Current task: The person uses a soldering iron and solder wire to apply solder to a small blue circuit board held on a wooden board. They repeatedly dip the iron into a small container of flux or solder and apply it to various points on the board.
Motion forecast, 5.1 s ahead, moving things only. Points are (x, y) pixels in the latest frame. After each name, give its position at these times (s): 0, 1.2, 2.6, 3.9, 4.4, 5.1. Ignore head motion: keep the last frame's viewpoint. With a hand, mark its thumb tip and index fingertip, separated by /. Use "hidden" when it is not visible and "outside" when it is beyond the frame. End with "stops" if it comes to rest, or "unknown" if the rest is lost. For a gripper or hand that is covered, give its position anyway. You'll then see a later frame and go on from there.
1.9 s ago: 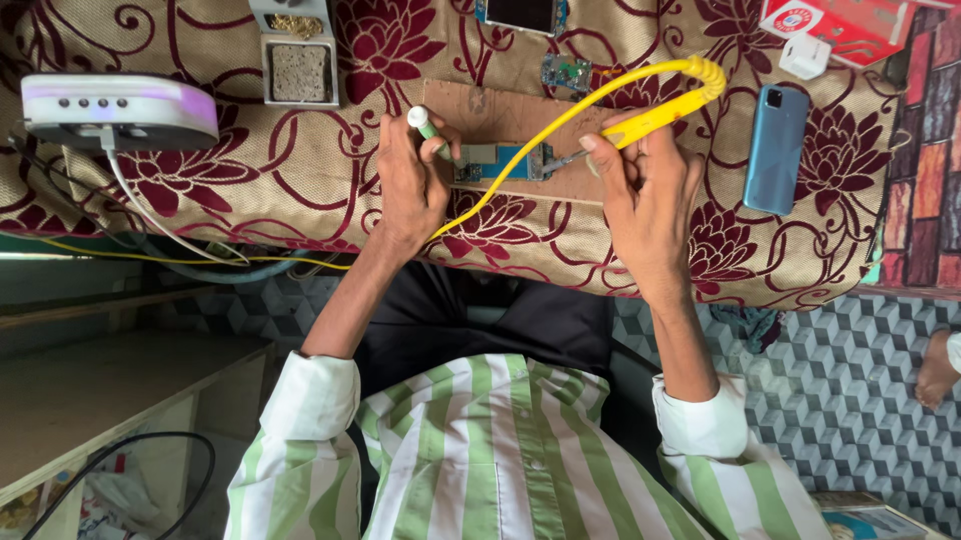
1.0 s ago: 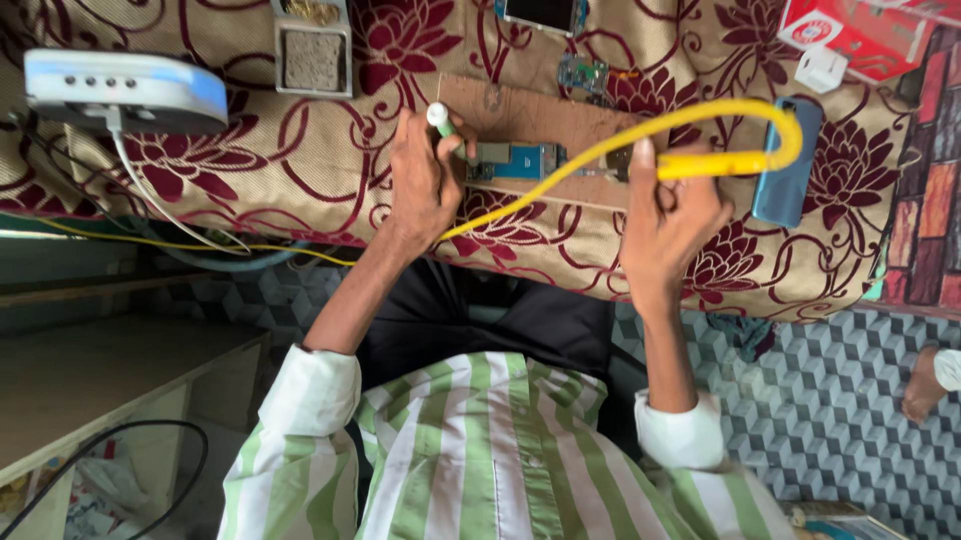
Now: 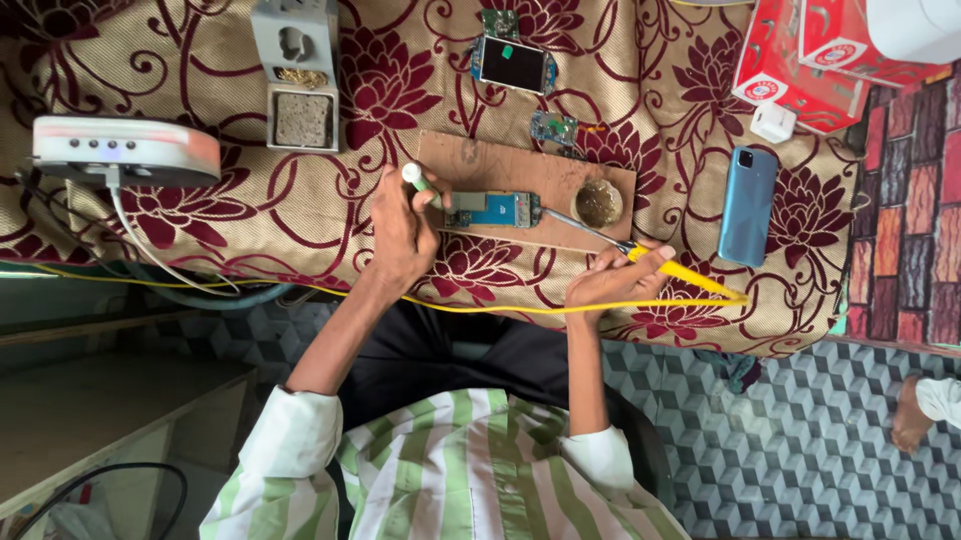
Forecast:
yellow soldering iron: (646, 256) (650, 259) (648, 251) (643, 242) (659, 303) (637, 268)
right hand: (674, 257)/(641, 253) (677, 258)/(645, 254) (668, 237)/(642, 243) (629, 204)/(629, 215) (680, 303)/(663, 291) (656, 266)/(640, 261)

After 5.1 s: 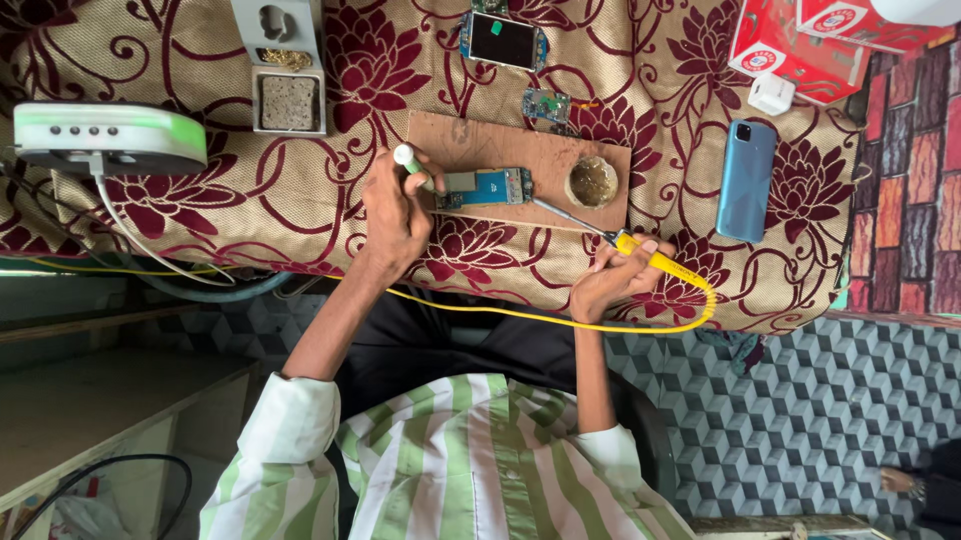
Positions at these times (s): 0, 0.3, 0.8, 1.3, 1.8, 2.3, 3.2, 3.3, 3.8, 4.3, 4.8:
yellow soldering iron: (637, 249) (634, 248) (629, 246) (606, 205) (594, 188) (590, 189) (599, 192) (599, 203) (656, 266) (644, 266) (656, 277)
green pen-like tool with white cap: (408, 160) (409, 160) (404, 157) (408, 149) (410, 146) (402, 139) (428, 165) (434, 168) (437, 207) (458, 168) (396, 139)
small blue circuit board: (485, 187) (485, 187) (485, 187) (485, 187) (485, 187) (480, 171) (487, 163) (487, 159) (487, 160) (484, 184) (478, 163)
left hand: (418, 167)/(423, 165) (414, 165)/(421, 165) (412, 161)/(423, 158) (411, 160)/(424, 155) (410, 158)/(424, 151) (413, 149)/(419, 141) (427, 163)/(444, 160) (426, 174)/(449, 166) (431, 201)/(455, 186) (433, 194)/(463, 149) (406, 150)/(415, 132)
right hand: (656, 246)/(640, 242) (653, 244)/(642, 239) (645, 235)/(632, 245) (592, 190)/(598, 206) (564, 179)/(574, 182) (565, 185)/(576, 185) (572, 184)/(587, 185) (570, 195)/(591, 185) (644, 270)/(668, 258) (631, 275)/(652, 265) (677, 296)/(665, 271)

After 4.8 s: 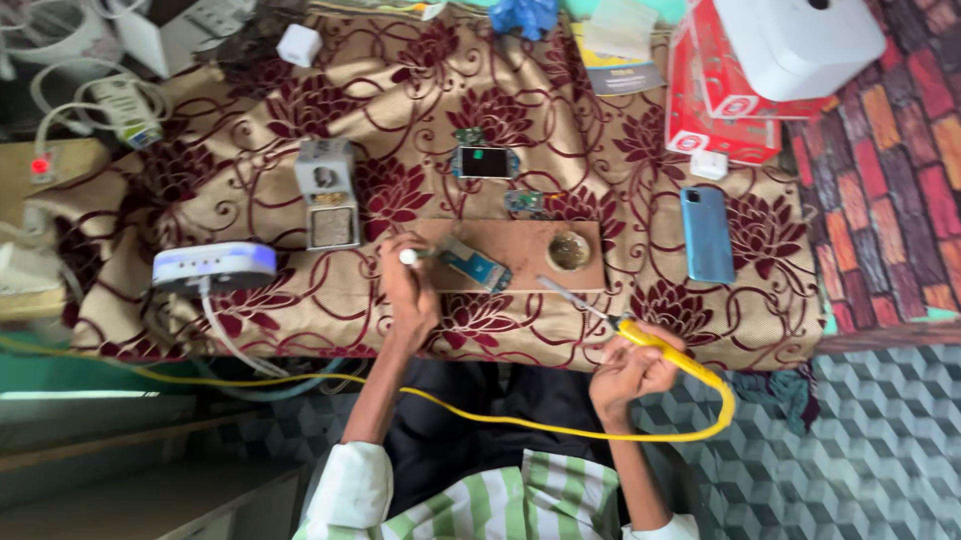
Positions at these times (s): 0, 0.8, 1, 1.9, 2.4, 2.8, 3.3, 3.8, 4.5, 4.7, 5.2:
yellow soldering iron: (637, 334) (583, 333) (578, 319) (587, 277) (617, 308) (614, 311) (608, 311) (611, 313) (611, 312) (608, 306) (571, 252)
green pen-like tool with white cap: (411, 256) (417, 268) (426, 270) (429, 270) (430, 279) (427, 279) (434, 284) (438, 286) (441, 285) (442, 286) (433, 275)
left hand: (419, 264)/(424, 249) (425, 269)/(426, 263) (429, 271)/(432, 264) (432, 270)/(436, 265) (435, 273)/(438, 271) (434, 275)/(436, 271) (436, 283)/(441, 269) (437, 289)/(443, 271) (438, 288)/(444, 271) (438, 291)/(445, 270) (434, 278)/(441, 264)
right hand: (657, 347)/(645, 329) (587, 331)/(582, 322) (583, 318)/(581, 312) (582, 268)/(581, 270) (637, 302)/(616, 303) (637, 305)/(616, 305) (628, 304)/(608, 306) (630, 305)/(612, 307) (631, 307)/(613, 308) (624, 296)/(611, 302) (554, 240)/(557, 248)

